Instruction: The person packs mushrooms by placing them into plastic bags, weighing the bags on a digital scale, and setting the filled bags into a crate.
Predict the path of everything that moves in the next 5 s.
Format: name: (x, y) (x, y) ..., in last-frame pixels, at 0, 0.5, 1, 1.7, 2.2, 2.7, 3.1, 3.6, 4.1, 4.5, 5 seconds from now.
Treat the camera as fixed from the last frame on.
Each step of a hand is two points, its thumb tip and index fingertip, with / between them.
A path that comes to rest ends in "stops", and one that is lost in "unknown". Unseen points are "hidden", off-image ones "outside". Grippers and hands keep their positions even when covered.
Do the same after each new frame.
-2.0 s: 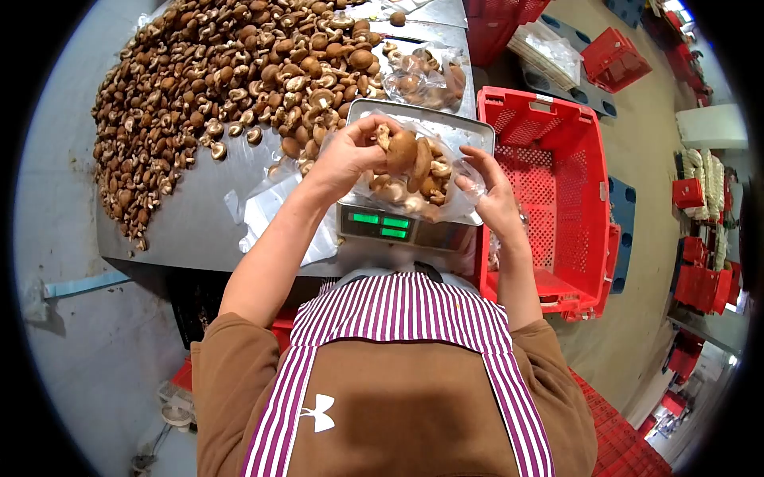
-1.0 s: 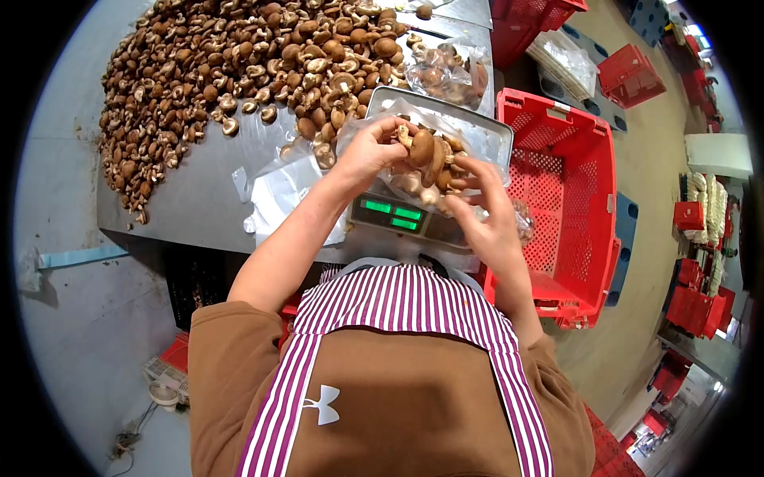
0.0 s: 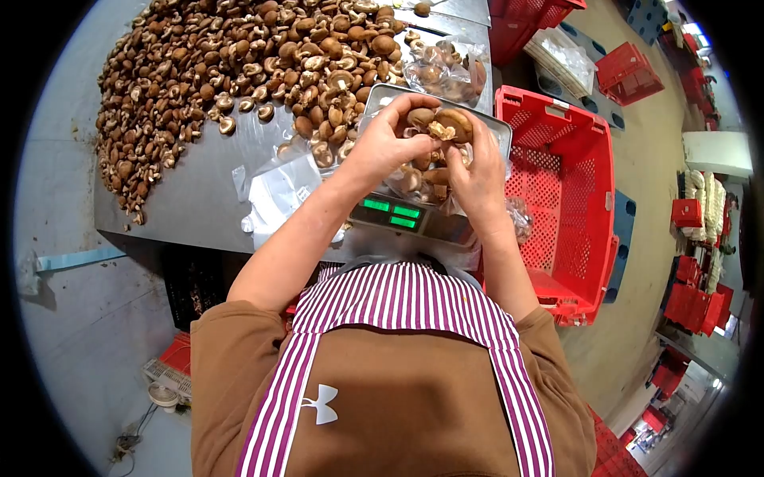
clear plastic bag of mushrooms: (424, 173) (424, 173) (427, 151) (421, 155) (411, 152) (409, 160) (404, 155) (513, 166) (498, 187) (453, 159) (515, 194)
handful of brown mushrooms: (438, 124) (317, 62) hidden hidden hidden hidden hidden hidden hidden hidden hidden
left hand: (436, 138)/(438, 110) (313, 62)/(311, 55) (380, 159)/(356, 126) (391, 141)/(399, 115) (365, 149)/(367, 130) (361, 153)/(356, 139) (364, 157)/(359, 150) (419, 145)/(424, 148) (411, 145)/(419, 134) (359, 98)/(358, 104) (417, 155)/(423, 155)
right hand: (450, 148)/(463, 114) (465, 158)/(488, 117) (479, 176)/(499, 168) (453, 153)/(450, 142) (429, 130)/(432, 127) (431, 122)/(434, 116) (449, 127)/(463, 86) (492, 162)/(477, 146) (450, 159)/(456, 155) (437, 202)/(444, 195) (441, 139)/(427, 136)

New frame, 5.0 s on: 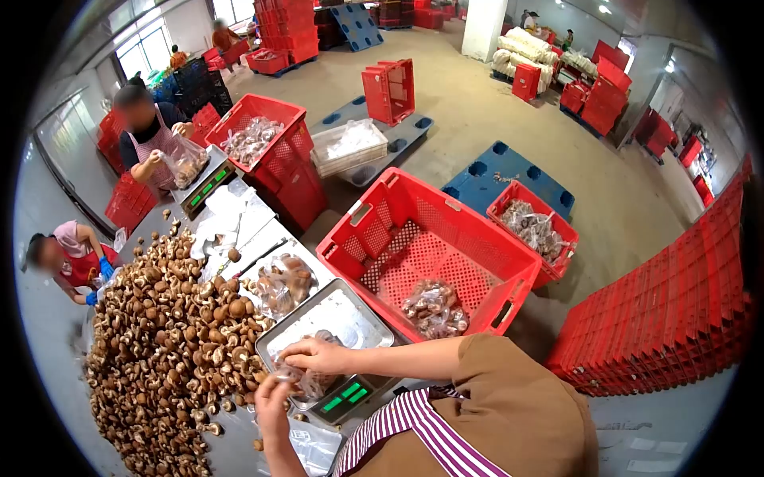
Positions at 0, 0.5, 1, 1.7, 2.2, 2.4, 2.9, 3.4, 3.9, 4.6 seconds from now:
clear plastic bag of mushrooms: (313, 370) (314, 366) (359, 317) (399, 292) (394, 287) (395, 287) (408, 288) (408, 298) stops
left hand: (285, 383)/(290, 378) (247, 360)/(248, 345) (346, 374)/(342, 350) (315, 361)/(316, 353) (309, 356)/(312, 351) (306, 348)/(309, 342) (304, 352)/(304, 340) (236, 390)/(149, 188) unknown
right hand: (288, 360)/(286, 362) (324, 401)/(324, 389) (370, 301)/(357, 297) (397, 291)/(395, 290) (393, 282)/(393, 272) (395, 294)/(389, 282) (397, 305)/(392, 294) (411, 343)/(415, 325) (424, 360)/(431, 338) (431, 348)/(435, 331)

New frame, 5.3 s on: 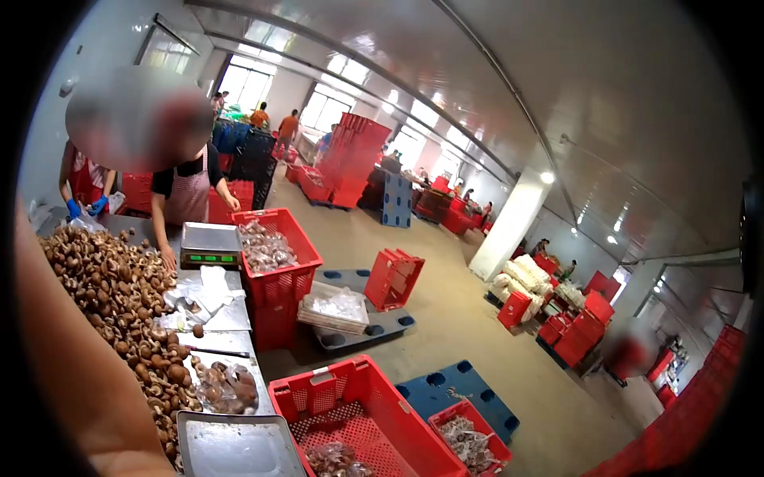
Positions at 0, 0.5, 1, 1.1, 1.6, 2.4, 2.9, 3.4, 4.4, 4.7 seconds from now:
clear plastic bag of mushrooms: (226, 388) (226, 388) (226, 388) (226, 388) (226, 388) (226, 388) (226, 388) (221, 386) (228, 451) (227, 455)
left hand: (368, 379)/outside (394, 359)/(380, 63) (230, 412)/outside (270, 404)/(254, 24) (235, 367)/(221, 192) (105, 453)/(103, 448) unknown
right hand: outside/(338, 472) outside outside outside outside outside (139, 469)/(138, 458) (223, 374)/(231, 374) (286, 439)/(281, 437) (301, 449)/(296, 442)

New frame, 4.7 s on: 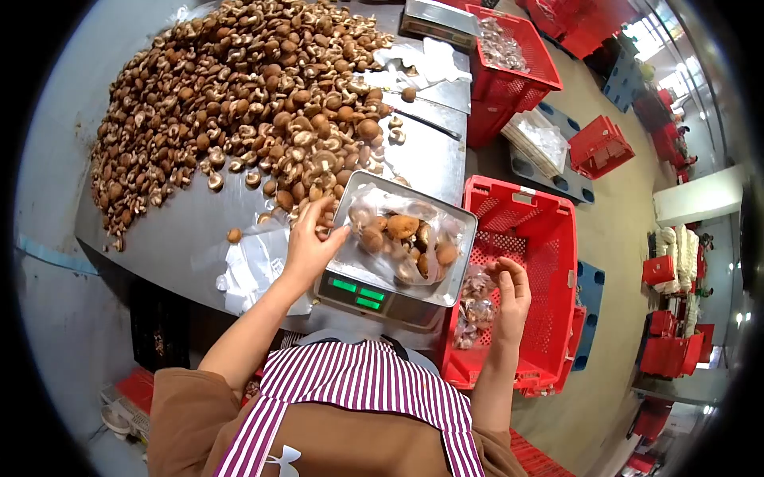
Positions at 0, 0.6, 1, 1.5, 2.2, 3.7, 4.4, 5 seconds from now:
large orange-brown mushroom: (402, 225) (402, 225) (402, 228) (402, 231) (406, 261) (372, 280) (335, 295) hidden
left hand: (345, 230)/(333, 200) (369, 212)/(356, 185) (385, 233)/(388, 222) (394, 245)/(396, 218) (400, 274)/(400, 246) (369, 289)/(373, 269) (330, 302)/(340, 293) (129, 343)/(137, 330)
right hand: (502, 272)/(499, 261) (423, 255)/(441, 239) (407, 244)/(409, 229) (422, 240)/(425, 221) (415, 273)/(420, 248) (385, 287)/(382, 264) (360, 297)/(353, 280) (338, 284)/(331, 276)

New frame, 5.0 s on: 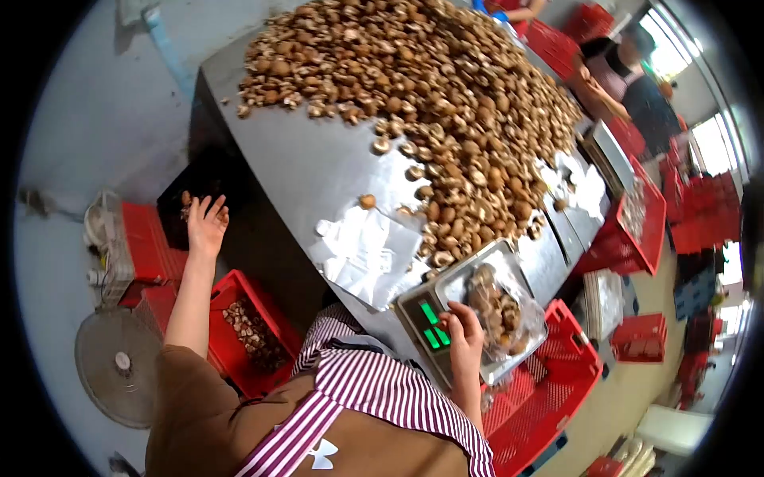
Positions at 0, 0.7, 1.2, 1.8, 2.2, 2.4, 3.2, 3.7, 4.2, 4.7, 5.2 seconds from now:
clear plastic bag of mushrooms: (499, 312) (496, 318) (495, 311) (499, 317) (509, 321) (524, 325) (508, 330) (515, 341) (485, 320) (510, 327) (503, 321)
left hand: (195, 197)/(210, 194) (415, 249)/(415, 254) (439, 231)/(439, 230) (508, 265)/(501, 260) (493, 272)/(489, 279) (529, 294)/(529, 294) (507, 310)/(516, 301) (529, 343)/(533, 335) (493, 298)/(499, 288) (530, 330)/(525, 331) (534, 257)/(536, 256)
right hand: (453, 316)/(449, 305) (518, 361)/(520, 352) (525, 333)/(548, 323) (549, 349)/(549, 349) (550, 362)/(551, 358) (561, 354)/(561, 350) (554, 370)/(557, 360) (550, 346)/(546, 332) (513, 343)/(513, 346) (538, 336)/(535, 324) (514, 360)/(519, 362)

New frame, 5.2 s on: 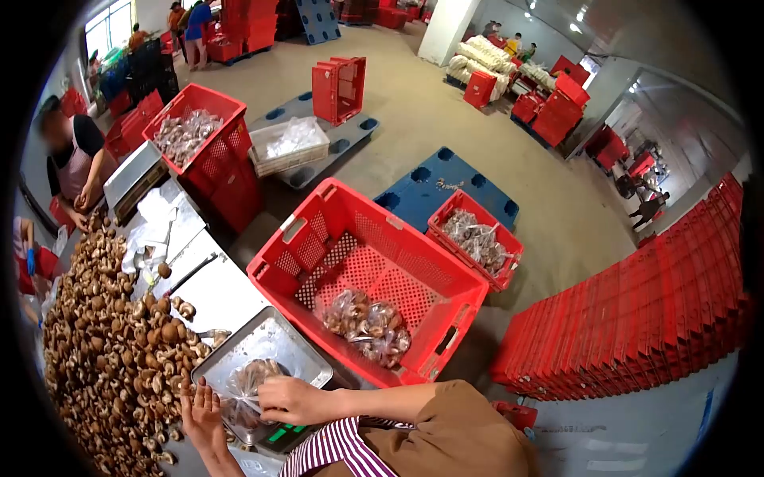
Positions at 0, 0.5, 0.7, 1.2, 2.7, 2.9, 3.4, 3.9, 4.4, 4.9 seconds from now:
clear plastic bag of mushrooms: (253, 392) (258, 364) (281, 318) (319, 288) (325, 297) (325, 297) (325, 297) (325, 297) (325, 297) hidden
left hand: (179, 398)/(182, 380) (277, 437)/(275, 403) (248, 388)/(237, 355) (241, 396)/(240, 389) (257, 396)/(256, 388) (256, 396)/(255, 389) (261, 401)/(260, 393) (261, 400)/(261, 391) (261, 403)/(257, 394) (241, 471)/(238, 470)
right hand: (269, 423)/(272, 411) (277, 360)/(265, 355) (298, 292)/(288, 278) (314, 269)/(316, 271) (387, 333)/(394, 336) (393, 340)/(399, 336) (380, 318)/(389, 304) (383, 324)/(382, 316) (355, 307)/(357, 299) (364, 277)/(364, 272)

